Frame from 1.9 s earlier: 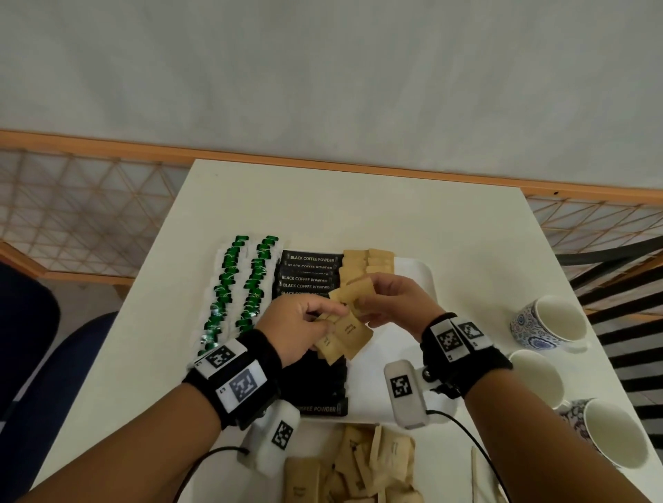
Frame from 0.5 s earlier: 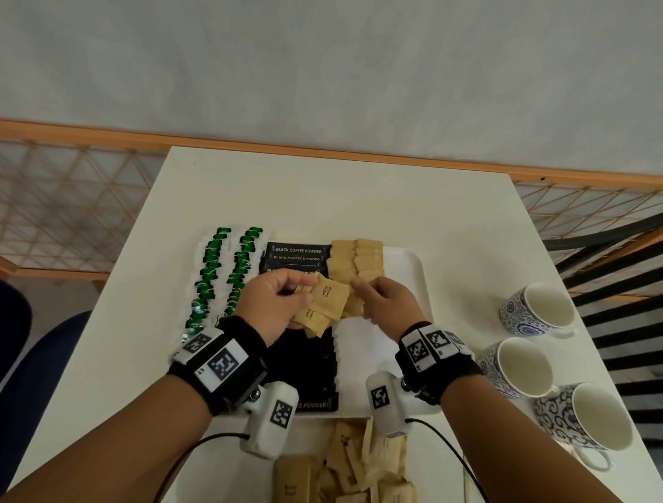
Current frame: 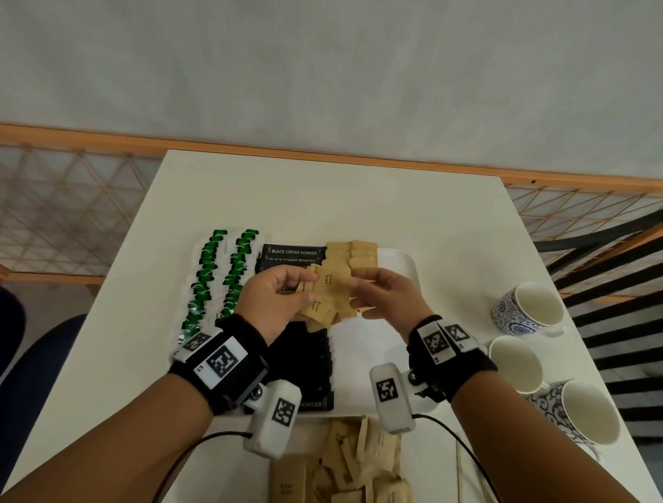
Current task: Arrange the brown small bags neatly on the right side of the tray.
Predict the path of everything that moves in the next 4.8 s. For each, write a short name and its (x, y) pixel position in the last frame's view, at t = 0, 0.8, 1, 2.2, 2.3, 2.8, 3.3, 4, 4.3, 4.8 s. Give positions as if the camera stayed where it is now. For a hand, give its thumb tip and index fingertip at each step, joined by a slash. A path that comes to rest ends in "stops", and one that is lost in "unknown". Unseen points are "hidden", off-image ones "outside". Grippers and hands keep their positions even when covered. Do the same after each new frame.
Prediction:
brown sugar packet: (334, 281) (370, 298) (370, 298) (367, 293) (367, 293) (367, 293) hidden hidden hidden hidden
brown sugar packet: hidden (311, 297) (314, 301) (316, 302) (316, 302) (311, 309) (330, 308) (340, 312) stops
left hand: (314, 296)/(316, 278) (304, 293)/(306, 277) (308, 297)/(309, 281) (308, 300)/(312, 281) (308, 298)/(311, 281) (299, 302)/(316, 293) (322, 297)/(324, 297) (283, 287)/(287, 260) (287, 290)/(291, 265) (294, 294)/(298, 270)
right hand: (348, 281)/(350, 278) (380, 288)/(382, 278) (366, 301)/(380, 278) (331, 327)/(334, 308) (332, 329)/(338, 326) (361, 298)/(364, 292) (343, 302)/(344, 280) (347, 302)/(353, 285) (346, 303)/(353, 286) (349, 303)/(358, 290)

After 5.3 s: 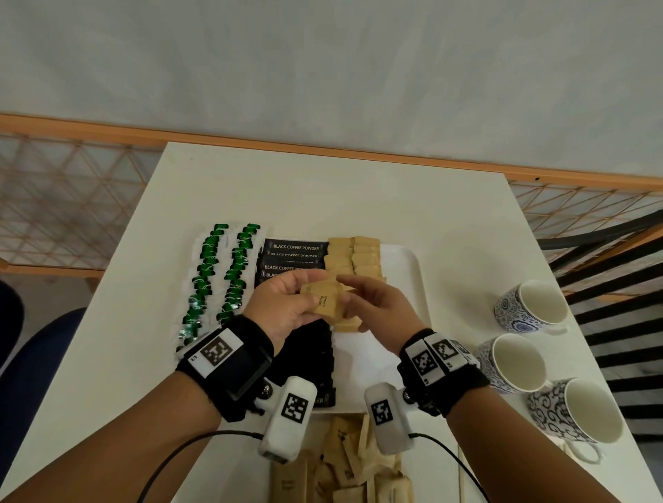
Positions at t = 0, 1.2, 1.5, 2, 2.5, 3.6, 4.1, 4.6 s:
brown sugar packet: (325, 298) (336, 293) (356, 313) (375, 306) (372, 304) (372, 293) stops
brown sugar packet: hidden (337, 332) (334, 343) (310, 286) (319, 296) (349, 315) (349, 323) (347, 328)
left hand: (319, 300)/(327, 278) (341, 296)/(343, 309) (343, 321)/(347, 319) (305, 292)/(295, 260) (305, 296)/(311, 278) (335, 316)/(337, 304) (335, 307)/(328, 292) (332, 281)/(337, 271)
right hand: (342, 295)/(336, 281) (343, 316)/(341, 308) (358, 305)/(357, 303) (378, 296)/(388, 305) (380, 289)/(390, 295) (356, 313)/(360, 310) (356, 312)/(368, 311) (348, 328)/(351, 321)

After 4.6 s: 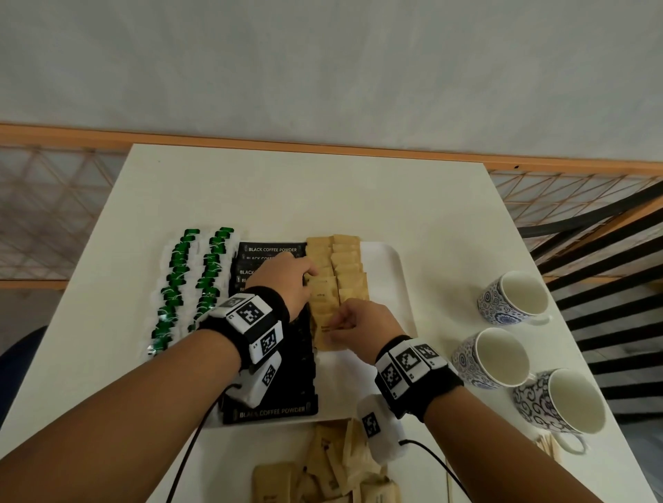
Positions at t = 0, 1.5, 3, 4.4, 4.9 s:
brown sugar packet: (353, 294) (353, 294) (353, 294) hidden (358, 314)
brown sugar packet: (327, 332) (323, 320) (328, 320) (327, 317) (328, 315)
left hand: (311, 283)/(317, 272) (296, 246)/(298, 254) (316, 281)/(322, 281) (313, 278)/(310, 281) (325, 312)/(322, 296)
right hand: (330, 331)/(332, 324) (328, 320)/(325, 319) (353, 276)/(350, 276) (332, 305)/(341, 292) (356, 311)/(367, 281)

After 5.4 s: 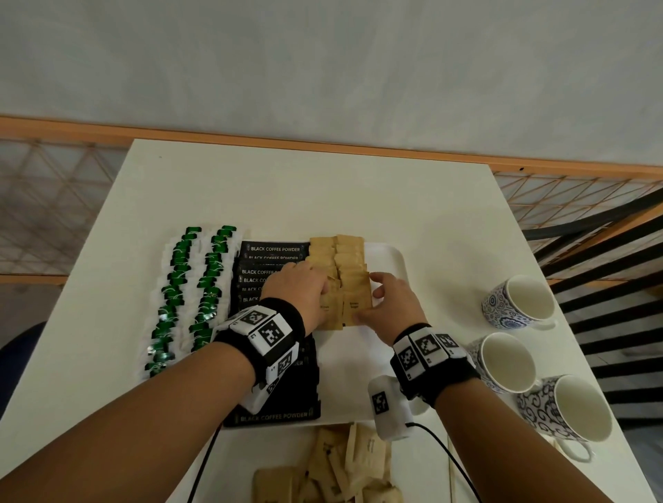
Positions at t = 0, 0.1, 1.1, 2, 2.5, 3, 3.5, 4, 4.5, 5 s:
brown sugar packet: (330, 311) (330, 311) (328, 307) (329, 296) stops
pile of brown sugar packets: (333, 470) (333, 470) (333, 470) outside (327, 471) (326, 459) (317, 469) (312, 484) (314, 473) (314, 473)
brown sugar packet: hidden hidden hidden hidden hidden hidden hidden hidden (357, 442) (363, 466)
left hand: (328, 306)/(327, 289) (328, 306)/(327, 289) (327, 306)/(320, 270) outside outside/(306, 458) outside/(302, 447) outside/(326, 469) outside/(322, 476) (277, 477)/(285, 445) (276, 479)/(285, 448)
right hand: (357, 311)/(371, 272) (356, 310)/(370, 271) (355, 309)/(361, 275) outside/(394, 468) outside/(358, 463) outside/(341, 450) outside (322, 496)/outside (389, 470)/(389, 422) (382, 465)/(389, 446)

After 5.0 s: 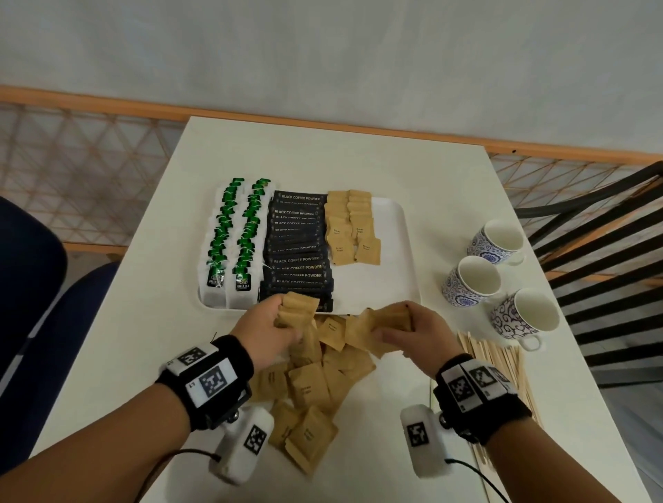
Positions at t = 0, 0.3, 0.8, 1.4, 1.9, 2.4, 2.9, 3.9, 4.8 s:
brown sugar packet: (392, 322) (356, 308) (359, 293) (348, 266) (348, 258) (343, 256) (343, 242) stops
brown sugar packet: (363, 332) (329, 320) (318, 304) (337, 288) (334, 284) (329, 275) (349, 267) (371, 251) (367, 254)
brown sugar packet: (298, 308) (307, 287) (299, 267) (321, 248) (322, 247) (313, 240) (322, 235) (361, 253) (333, 236)
left hand: (300, 334)/(307, 311) (325, 308)/(323, 290) (309, 287)/(307, 270) (329, 272)/(329, 254) (329, 269)/(329, 252) (323, 261)/(321, 248) (337, 254)/(334, 240) (370, 273)/(370, 254) (338, 251)/(343, 241)
right hand: (377, 331)/(382, 319) (335, 318)/(341, 310) (362, 286)/(361, 282) (352, 273)/(350, 268) (354, 256)/(358, 255) (348, 256)/(359, 255) (351, 259)/(349, 249) (376, 252)/(386, 229) (379, 247)/(384, 231)

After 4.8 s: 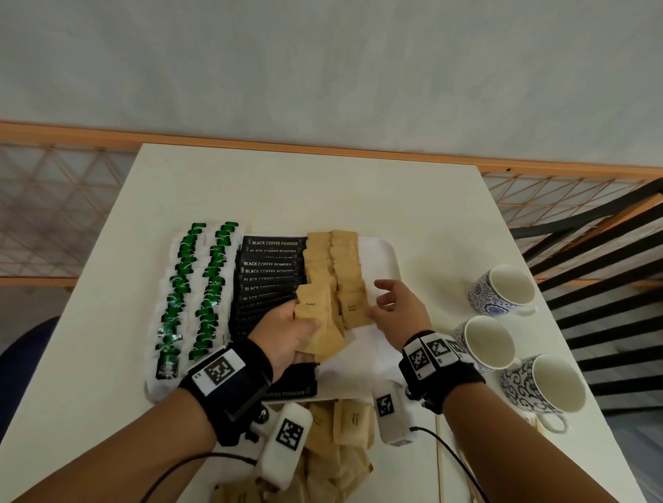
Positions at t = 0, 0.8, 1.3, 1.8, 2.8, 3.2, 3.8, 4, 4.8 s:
brown sugar packet: (314, 303) (335, 340) (325, 325) (325, 321) (328, 316) (328, 316) hidden hidden hidden
brown sugar packet: hidden (291, 335) (288, 327) (290, 318) (367, 323) (357, 323) stops
brown sugar packet: hidden hidden hidden (301, 343) (313, 323) (307, 329) (325, 324) (333, 330) (328, 336)
left hand: (320, 320)/(326, 307) (285, 314)/(300, 309) (282, 307)/(298, 298) (290, 325)/(284, 285) (303, 321)/(308, 299) (303, 330)/(304, 301) (311, 318)/(317, 301) (319, 318)/(318, 304) (330, 336)/(314, 323)
right hand: (369, 304)/(374, 282) (338, 334)/(343, 327) (329, 322)/(332, 305) (325, 319)/(340, 303) (373, 319)/(370, 318) (360, 313)/(372, 313) (350, 301)/(340, 303) (337, 320)/(340, 317) (337, 287)/(339, 283)

